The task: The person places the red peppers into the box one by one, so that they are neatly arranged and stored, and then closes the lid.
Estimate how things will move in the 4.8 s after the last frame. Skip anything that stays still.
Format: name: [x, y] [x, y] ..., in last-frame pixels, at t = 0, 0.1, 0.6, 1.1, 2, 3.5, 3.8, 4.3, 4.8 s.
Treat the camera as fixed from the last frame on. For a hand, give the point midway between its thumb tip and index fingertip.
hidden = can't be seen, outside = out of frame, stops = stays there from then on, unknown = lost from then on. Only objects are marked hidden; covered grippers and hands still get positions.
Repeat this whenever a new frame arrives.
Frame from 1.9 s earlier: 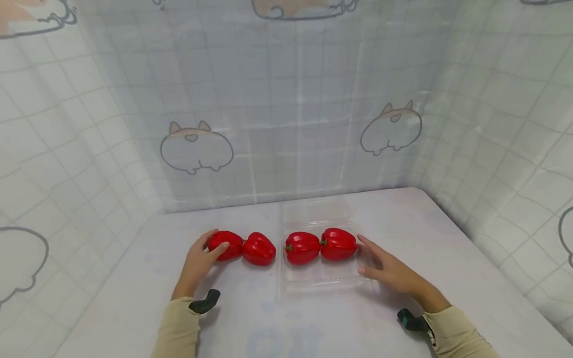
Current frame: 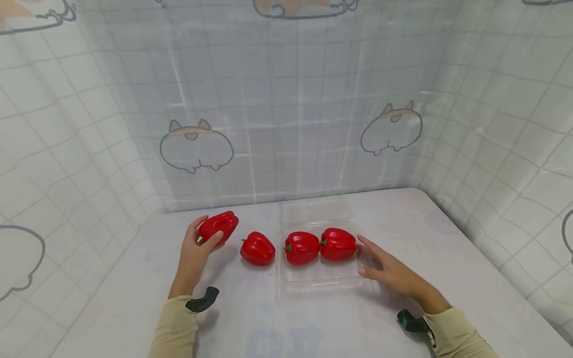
red bell pepper: [218, 228] [221, 227] [233, 225] [243, 223] [256, 223] [280, 230] [283, 232] [292, 236] [301, 246]
left hand: [203, 225] [207, 224] [221, 222] [232, 226] [244, 223] [269, 231] [273, 233] [281, 238] [291, 247]

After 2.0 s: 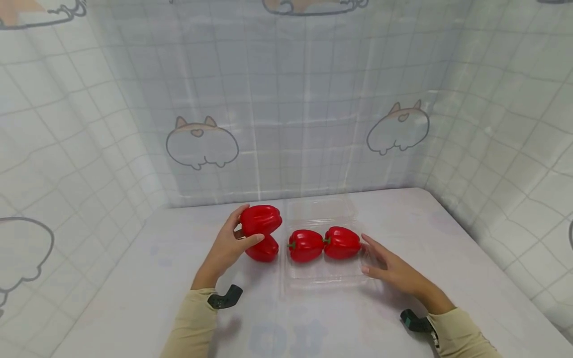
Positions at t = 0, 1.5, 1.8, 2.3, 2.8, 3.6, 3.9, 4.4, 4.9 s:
red bell pepper: [261, 221] [284, 228] [288, 230] [296, 235] [306, 245] [310, 257] stops
left hand: [248, 221] [273, 229] [278, 231] [286, 236] [296, 245] [300, 255] [300, 256] [303, 260] [303, 262]

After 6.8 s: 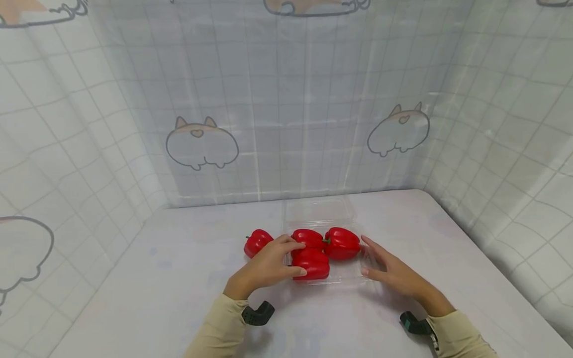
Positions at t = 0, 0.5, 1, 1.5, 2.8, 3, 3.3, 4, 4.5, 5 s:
left hand: [299, 261] [298, 264] [299, 266] [296, 258] [253, 239] [254, 241] [255, 243] stops

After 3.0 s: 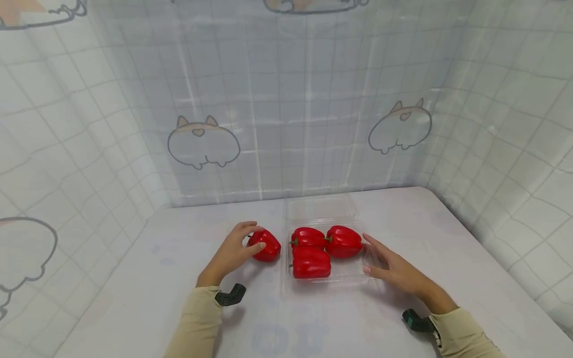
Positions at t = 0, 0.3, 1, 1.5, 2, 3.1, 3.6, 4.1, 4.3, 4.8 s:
red bell pepper: [265, 245] [265, 245] [264, 245] [264, 245] [264, 246] [262, 241] [263, 237] [269, 231] [276, 228] [294, 225]
left hand: [256, 239] [256, 242] [257, 247] [255, 247] [256, 245] [252, 240] [253, 234] [258, 228] [266, 224] [287, 219]

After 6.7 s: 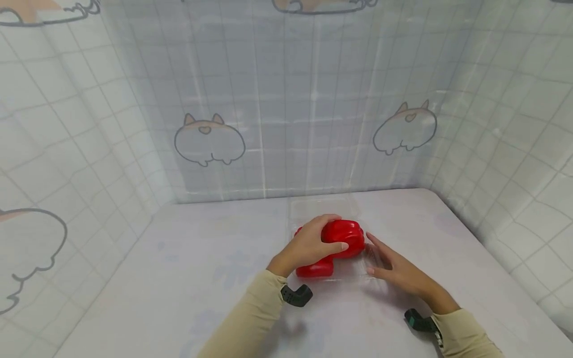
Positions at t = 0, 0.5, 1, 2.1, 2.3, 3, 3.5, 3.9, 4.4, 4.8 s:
red bell pepper: [343, 236] [348, 242] [354, 246] [354, 255] [353, 255] [354, 256] [356, 258] stops
left hand: [337, 234] [343, 239] [348, 244] [350, 253] [349, 252] [348, 256] [347, 260] stops

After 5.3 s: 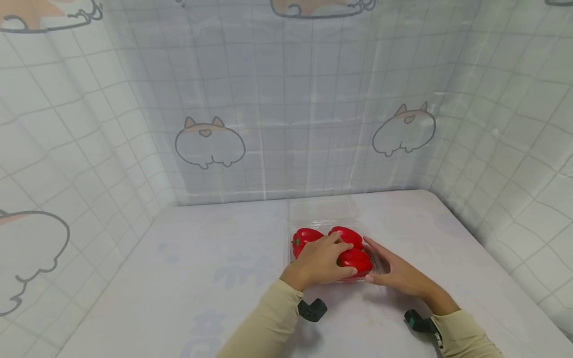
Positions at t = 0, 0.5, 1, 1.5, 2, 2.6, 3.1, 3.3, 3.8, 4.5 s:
clear plastic box lid: [323, 210] [323, 210] [323, 210] [323, 210] [323, 210] [323, 210] [323, 210] [323, 207] [322, 205] [321, 196]
left hand: [347, 262] [347, 263] [339, 256] [314, 232] [280, 217] [276, 216] [278, 215] [278, 218] [281, 220] [280, 215]

